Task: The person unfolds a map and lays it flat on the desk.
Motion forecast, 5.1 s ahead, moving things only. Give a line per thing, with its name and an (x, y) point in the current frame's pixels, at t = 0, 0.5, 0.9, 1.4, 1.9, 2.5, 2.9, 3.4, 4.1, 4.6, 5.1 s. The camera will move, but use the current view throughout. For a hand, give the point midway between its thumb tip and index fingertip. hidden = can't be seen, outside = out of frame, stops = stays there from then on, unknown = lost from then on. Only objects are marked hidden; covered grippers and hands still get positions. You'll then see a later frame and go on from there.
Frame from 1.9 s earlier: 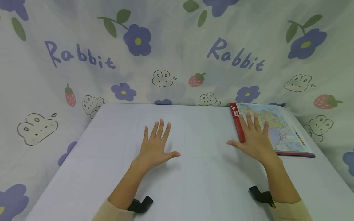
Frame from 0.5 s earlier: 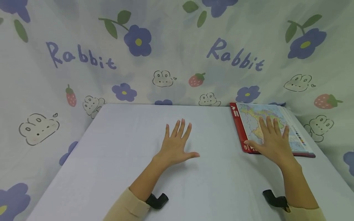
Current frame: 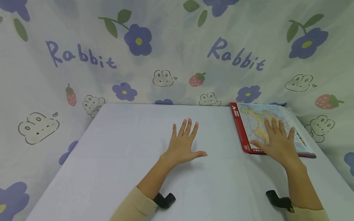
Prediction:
red-edged folding map of China: (269, 126) (269, 126) (269, 126) (269, 126) (269, 126) (269, 126) (269, 126) (269, 126) (267, 127) (265, 127) (262, 129)
left hand: (196, 139) (205, 138) (212, 139) (220, 139) (228, 139) (239, 143) unknown
right hand: (254, 130) (260, 130) (264, 129) (271, 131) (277, 131) (284, 135) (287, 140) (287, 143) (286, 144) (284, 145) (283, 144)

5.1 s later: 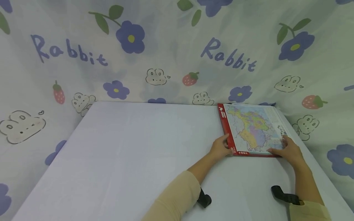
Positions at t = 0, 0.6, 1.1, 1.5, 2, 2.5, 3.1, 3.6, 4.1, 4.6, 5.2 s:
red-edged folding map of China: (253, 128) (247, 128) (241, 129) (241, 129) (241, 129) (241, 129) (240, 130) (236, 130) (232, 129) (227, 129) (223, 129)
left hand: (227, 144) (225, 141) (222, 142) (222, 143) (221, 143) (220, 143) (214, 140) (210, 140) (205, 138) (201, 138) (196, 139)
right hand: (272, 143) (267, 144) (261, 143) (260, 141) (263, 143) (264, 145) (256, 141) (253, 143) (247, 142) (243, 141) (239, 140)

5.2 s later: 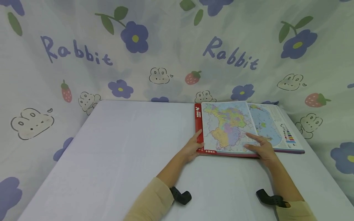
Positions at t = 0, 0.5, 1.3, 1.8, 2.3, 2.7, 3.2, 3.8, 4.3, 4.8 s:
red-edged folding map of China: (225, 127) (221, 127) (213, 127) (209, 127) (206, 126) (202, 126) (198, 125) (193, 124) (189, 124) (182, 123)
left hand: (198, 137) (194, 137) (185, 137) (181, 137) (178, 137) (175, 137) (170, 136) (165, 135) (161, 135) (154, 133)
right hand: (241, 138) (236, 140) (228, 140) (224, 140) (220, 139) (217, 138) (211, 138) (206, 136) (202, 136) unknown

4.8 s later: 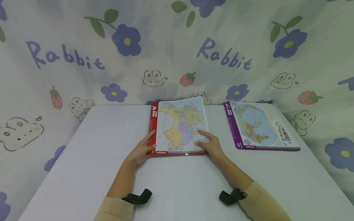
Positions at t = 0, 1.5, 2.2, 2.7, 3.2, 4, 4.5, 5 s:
red-edged folding map of China: (178, 125) (158, 126) (153, 125) (153, 125) (152, 125) (156, 120) (158, 119) (160, 117)
left hand: (150, 137) (127, 138) (121, 138) (120, 137) (113, 136) (112, 138) (110, 138) (106, 139)

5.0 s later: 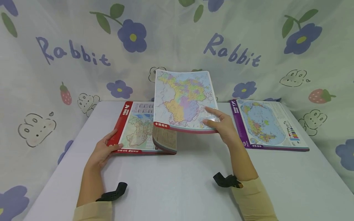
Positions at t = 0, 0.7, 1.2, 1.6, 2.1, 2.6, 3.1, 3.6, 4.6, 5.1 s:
red-edged folding map of China: (165, 115) (167, 114) (169, 113) (171, 113) (171, 112) (170, 115) (167, 120) (167, 123) stops
left hand: (113, 135) (106, 136) (103, 136) (98, 136) (91, 137) (83, 137) (73, 140) (70, 140) stops
right hand: (199, 114) (209, 111) (216, 111) (219, 111) (220, 113) (226, 117) (230, 121) (232, 125) (227, 133) (231, 133)

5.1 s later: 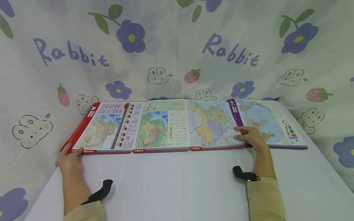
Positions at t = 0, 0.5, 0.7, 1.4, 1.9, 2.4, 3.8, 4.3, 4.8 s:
left hand: (66, 143) (66, 143) (66, 143) (66, 143) (66, 143) (67, 143) (65, 144) (53, 147) (63, 136)
right hand: (229, 133) (232, 130) (234, 129) (245, 126) (261, 128) (276, 130) (283, 136) unknown

